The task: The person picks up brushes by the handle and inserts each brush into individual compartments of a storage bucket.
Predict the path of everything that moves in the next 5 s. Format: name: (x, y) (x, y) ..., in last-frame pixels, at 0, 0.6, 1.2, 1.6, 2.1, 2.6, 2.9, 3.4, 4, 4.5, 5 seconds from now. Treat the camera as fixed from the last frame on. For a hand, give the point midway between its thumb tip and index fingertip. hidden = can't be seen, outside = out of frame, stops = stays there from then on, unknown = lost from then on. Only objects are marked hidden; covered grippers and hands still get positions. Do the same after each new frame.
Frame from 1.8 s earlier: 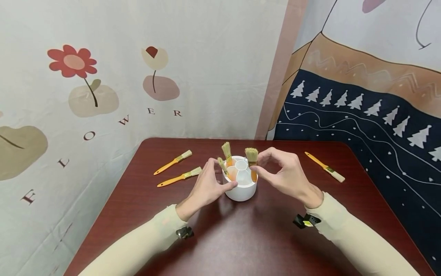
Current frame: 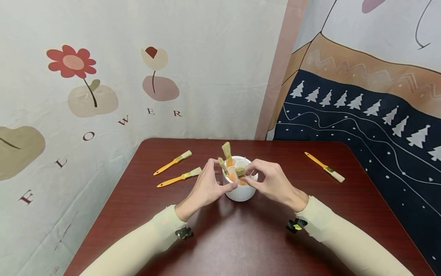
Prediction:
yellow-handled paintbrush: (240, 175) (238, 178) (236, 178) (234, 179) (226, 170) stops
right hand: (238, 178) (235, 183) (234, 185) (234, 185) (241, 179) (253, 174) (262, 170) (280, 164) (300, 157) (312, 160) (321, 167)

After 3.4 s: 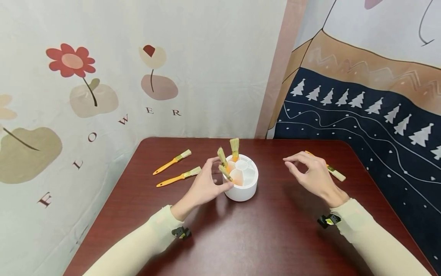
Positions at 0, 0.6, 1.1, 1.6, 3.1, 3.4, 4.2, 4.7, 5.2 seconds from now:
yellow-handled paintbrush: (329, 168) (329, 168) (329, 168) (321, 164) (314, 159) (312, 154) (299, 150) (288, 154) (277, 154)
right hand: (280, 163) (300, 156) (312, 159) (321, 166) (314, 160) (311, 156) (302, 150) (292, 154) (284, 157)

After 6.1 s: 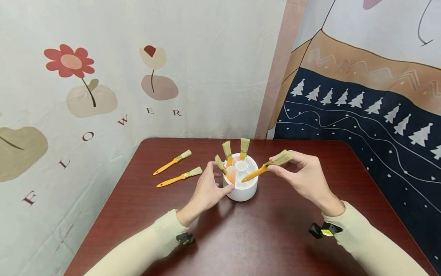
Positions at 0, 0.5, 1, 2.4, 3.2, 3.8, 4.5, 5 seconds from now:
yellow-handled paintbrush: (266, 166) (256, 171) (247, 173) (239, 183) (231, 177) stops
left hand: (222, 177) (222, 177) (222, 177) (222, 177) (223, 176) (222, 176) (209, 170) (184, 172)
right hand: (265, 166) (253, 173) (244, 177) (232, 188) (249, 170) (243, 172) stops

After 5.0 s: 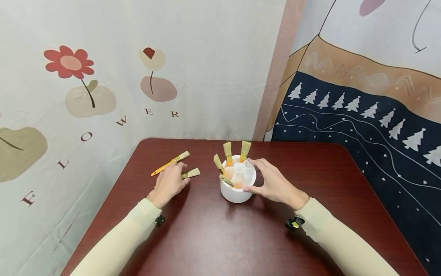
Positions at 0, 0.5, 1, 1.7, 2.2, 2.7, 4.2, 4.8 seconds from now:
yellow-handled paintbrush: (185, 176) (188, 175) (191, 173) (190, 165) (190, 166) (193, 166) (214, 164) (222, 167)
left hand: (182, 173) (180, 179) (182, 177) (182, 165) (181, 161) (183, 159) (208, 162) (216, 166)

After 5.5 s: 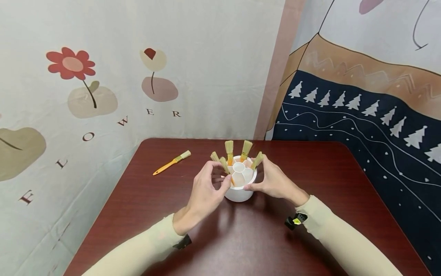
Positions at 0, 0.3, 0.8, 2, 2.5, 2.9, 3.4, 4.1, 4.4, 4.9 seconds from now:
yellow-handled paintbrush: (227, 169) (230, 172) (233, 180) (221, 172) stops
left hand: (222, 173) (223, 177) (224, 183) (208, 177) (193, 165) (183, 160) (172, 159) (174, 163) (175, 164) (178, 164)

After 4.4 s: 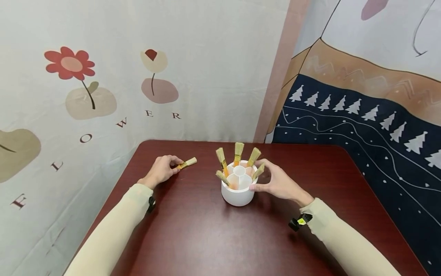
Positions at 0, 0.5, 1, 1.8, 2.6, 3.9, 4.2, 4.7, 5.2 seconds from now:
yellow-handled paintbrush: (180, 166) (183, 164) (187, 166) (186, 164) (187, 162) (207, 167) (217, 176) hidden hidden
left hand: (174, 166) (178, 166) (178, 166) (177, 164) (175, 160) (186, 155) (190, 156) (195, 156) (199, 156)

